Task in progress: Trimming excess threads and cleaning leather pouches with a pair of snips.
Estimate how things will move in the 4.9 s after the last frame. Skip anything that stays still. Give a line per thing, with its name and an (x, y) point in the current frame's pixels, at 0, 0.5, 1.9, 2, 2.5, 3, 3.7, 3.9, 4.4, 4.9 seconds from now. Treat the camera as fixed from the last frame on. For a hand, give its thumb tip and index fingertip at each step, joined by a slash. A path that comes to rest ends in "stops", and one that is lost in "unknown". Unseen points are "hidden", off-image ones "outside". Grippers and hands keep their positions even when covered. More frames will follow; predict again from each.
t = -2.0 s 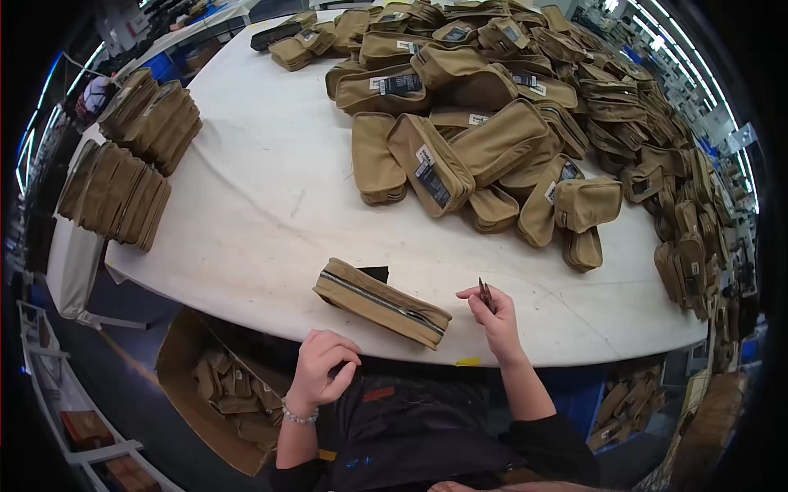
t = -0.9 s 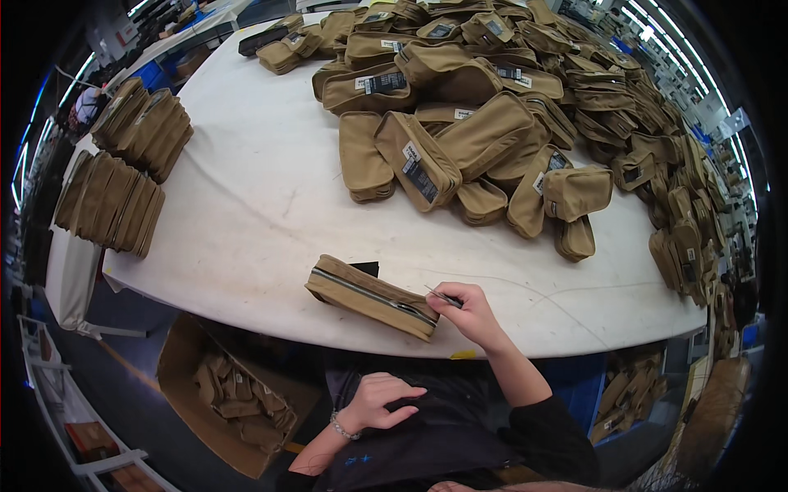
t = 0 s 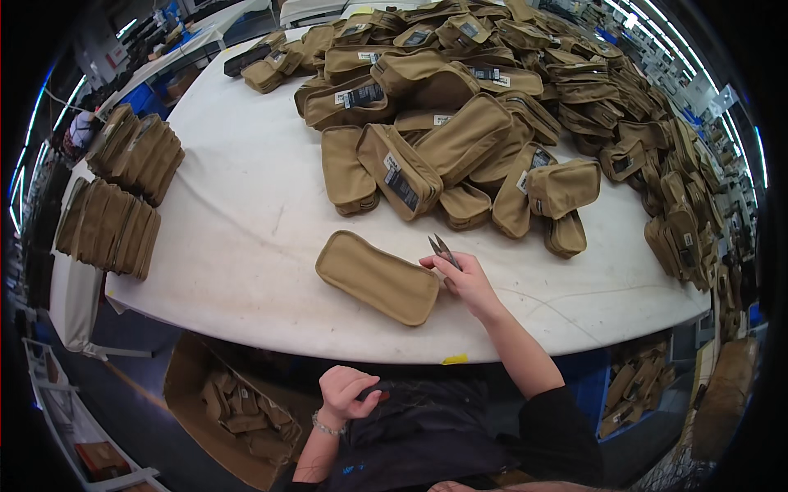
metal thread snips: (446, 253) (450, 258) (425, 310) (426, 310) (411, 323) (419, 334) (416, 336) (417, 335) (420, 342) (421, 341)
tan zippered pouch: (377, 278) (376, 280) (427, 342) (430, 344) (433, 329) (430, 335) stops
left hand: (381, 386)/(375, 379) (372, 370)/(368, 369) (384, 337)/(382, 325) (387, 337)/(384, 328) (383, 326)/(379, 321) (385, 323)/(382, 334) (386, 324)/(384, 337) (385, 325)/(383, 338) (390, 334)/(390, 346) (389, 335)/(390, 345)
right hand: (433, 260)/(422, 264) (428, 274)/(431, 271) (427, 321)/(411, 315) (429, 321)/(414, 315) (409, 331)/(400, 306) (413, 337)/(411, 318) (411, 340)/(408, 326) (411, 341)/(409, 326) (415, 348)/(415, 334) (417, 350)/(414, 333)

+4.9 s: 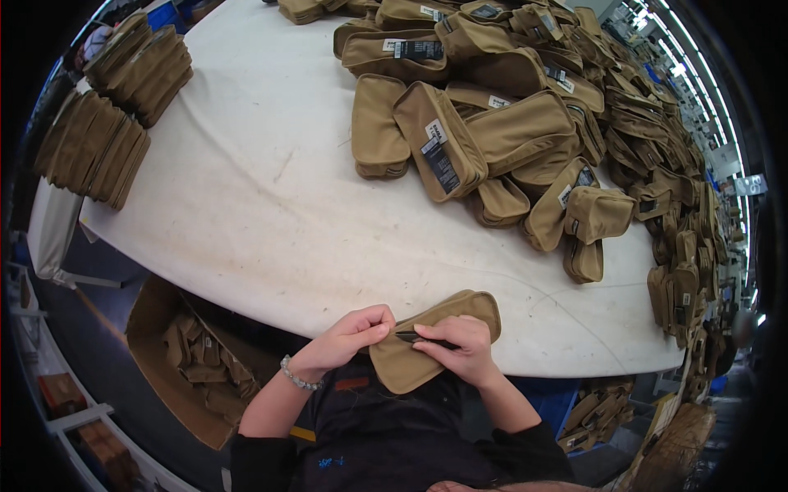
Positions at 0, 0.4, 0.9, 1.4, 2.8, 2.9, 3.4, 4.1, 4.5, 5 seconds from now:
metal thread snips: (422, 339) (423, 338) (427, 335) (430, 330) (420, 348) (420, 348) (421, 349) (423, 349) (422, 347) (439, 352)
left hand: (389, 327)/(387, 337) (390, 327)/(390, 338) (388, 328)/(381, 335) (387, 341)/(380, 325) (389, 343)/(383, 339) unknown
right hand: (416, 347)/(417, 329) (415, 346)/(418, 330) (419, 342)/(421, 325) (420, 334)/(425, 318) (417, 352)/(423, 341) (417, 352)/(423, 342) (415, 353)/(423, 343) (415, 352)/(424, 344) (417, 352)/(426, 345) (423, 360)/(431, 348)

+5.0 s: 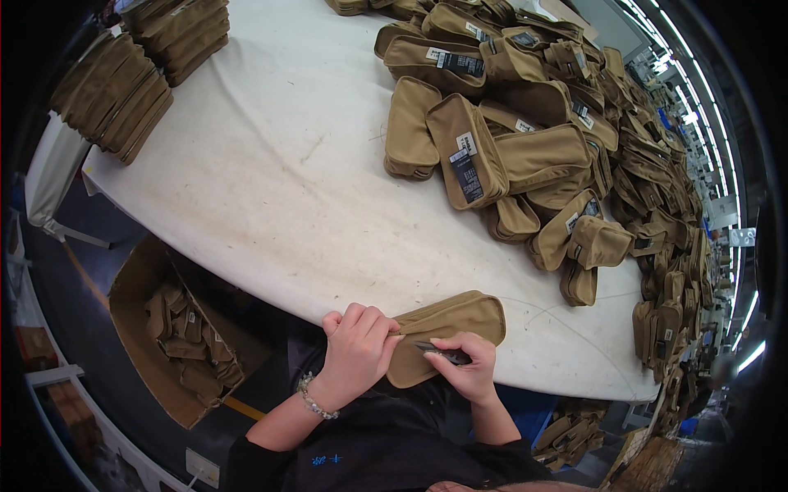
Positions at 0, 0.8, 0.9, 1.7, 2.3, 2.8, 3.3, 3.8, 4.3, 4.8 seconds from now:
metal thread snips: (441, 352) (424, 344) (424, 344) (425, 345) (434, 358) (431, 338) (419, 342) (416, 337) (416, 338) (465, 390)
left hand: (396, 338)/(392, 333) (394, 340)/(391, 333) (394, 340)/(391, 333) (392, 340)/(393, 333) (397, 337)/(394, 329) (388, 334)/(392, 328) (383, 326)/(382, 326) (385, 323)/(383, 325) (384, 322)/(381, 324) (364, 412)/(360, 410)
right hand: (423, 359)/(433, 347) (417, 350)/(427, 337) (416, 349)/(427, 338) (416, 351)/(427, 343) (422, 366)/(428, 354) (423, 342)/(432, 330) (413, 344)/(421, 332) (408, 344)/(416, 330) (407, 343)/(417, 335) (464, 401)/(461, 384)

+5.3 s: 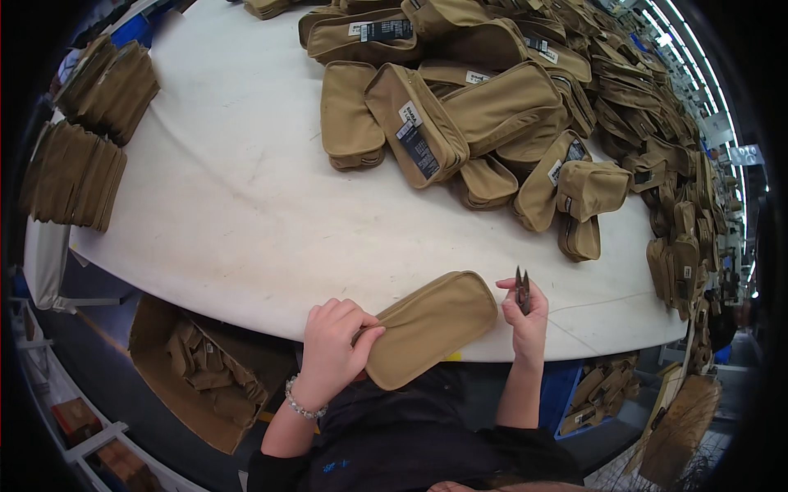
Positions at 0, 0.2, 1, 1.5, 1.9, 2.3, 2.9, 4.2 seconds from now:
metal thread snips: (522, 290) (513, 289) (502, 295) (511, 287) (517, 285) (519, 282) (515, 278) (591, 200)
tan zippered pouch: (431, 330) (427, 328) (415, 324) (416, 323) (418, 316) (372, 269) (363, 261) (202, 368)
left hand: (381, 332)/(371, 326) (377, 325)/(372, 326) (336, 421)/(323, 407) (340, 394)/(323, 355) (396, 366)/(403, 352) (323, 299)/(317, 275) (315, 285)/(309, 266) (215, 331)/(205, 326)
right hand: (499, 300)/(498, 286) (486, 297)/(490, 284) (481, 297)/(479, 293) (498, 286)/(485, 286) (505, 281)/(498, 288) (505, 280)/(501, 286) (503, 276)/(499, 283) (589, 189)/(595, 204)

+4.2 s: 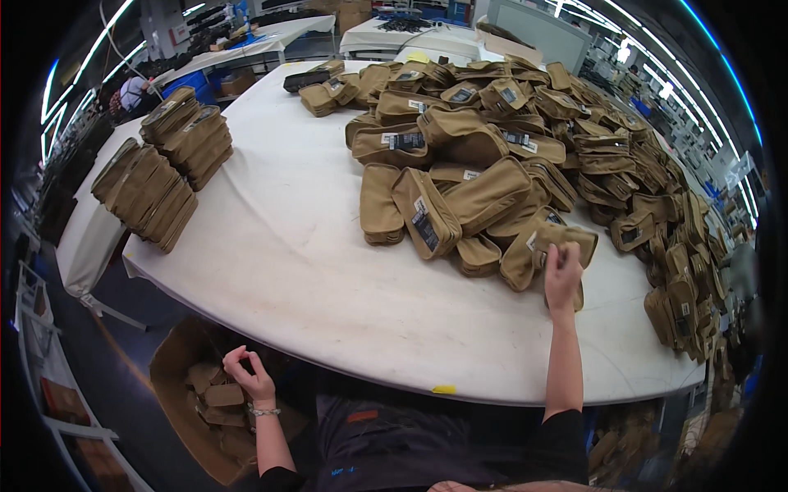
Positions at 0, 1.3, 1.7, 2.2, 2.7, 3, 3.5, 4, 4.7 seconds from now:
metal thread snips: (560, 256) (488, 371) (467, 350) (449, 341) (444, 341) (444, 337) (456, 339) (445, 349) (443, 347)
tan zippered pouch with black and white tags: (564, 247) (408, 359) stops
left hand: (251, 353)/(244, 348) (407, 344)/(415, 335) (403, 347)/(425, 334) (401, 345)/(425, 326) (409, 336)/(417, 316) (410, 334)/(417, 318) (421, 359)/(421, 345) (422, 355)/(421, 348) (419, 356)/(423, 351)
right hand: (558, 248)/(564, 259) (475, 373)/(486, 357) (463, 355)/(464, 333) (446, 346)/(442, 335) (441, 350)/(435, 336) (441, 346)/(437, 337) (454, 347)/(450, 337) (446, 354)/(444, 344) (445, 354)/(447, 344)

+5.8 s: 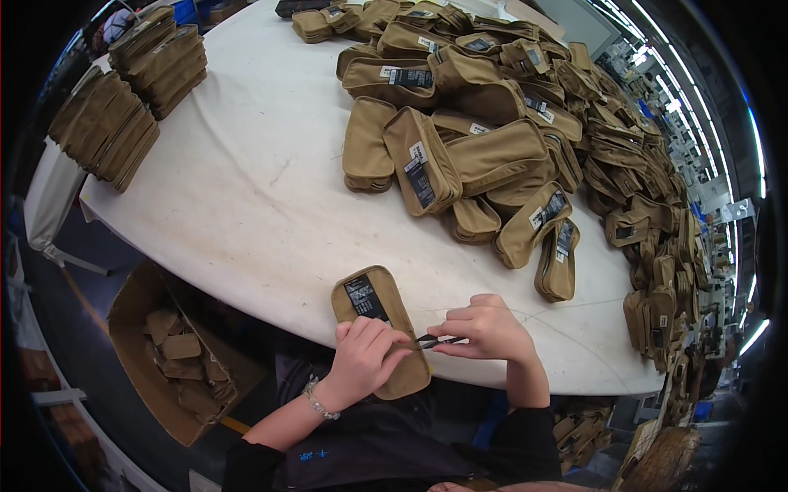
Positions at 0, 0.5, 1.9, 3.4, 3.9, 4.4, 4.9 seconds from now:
metal thread snips: (438, 341) (432, 341) (473, 333) (439, 260) (443, 351) (424, 354) (415, 348)
left hand: (406, 355)/(402, 346) (408, 344)/(409, 342) (365, 418)/(327, 410) (392, 368)/(394, 352) (405, 340)/(407, 332) (400, 335)/(401, 333) (396, 335)/(397, 333)
right hand: (438, 348)/(436, 334) (436, 348)/(435, 336) (467, 345)/(468, 329) (415, 274)/(430, 265) (436, 355)/(444, 332) (420, 359)/(430, 343) (413, 353)/(422, 339)

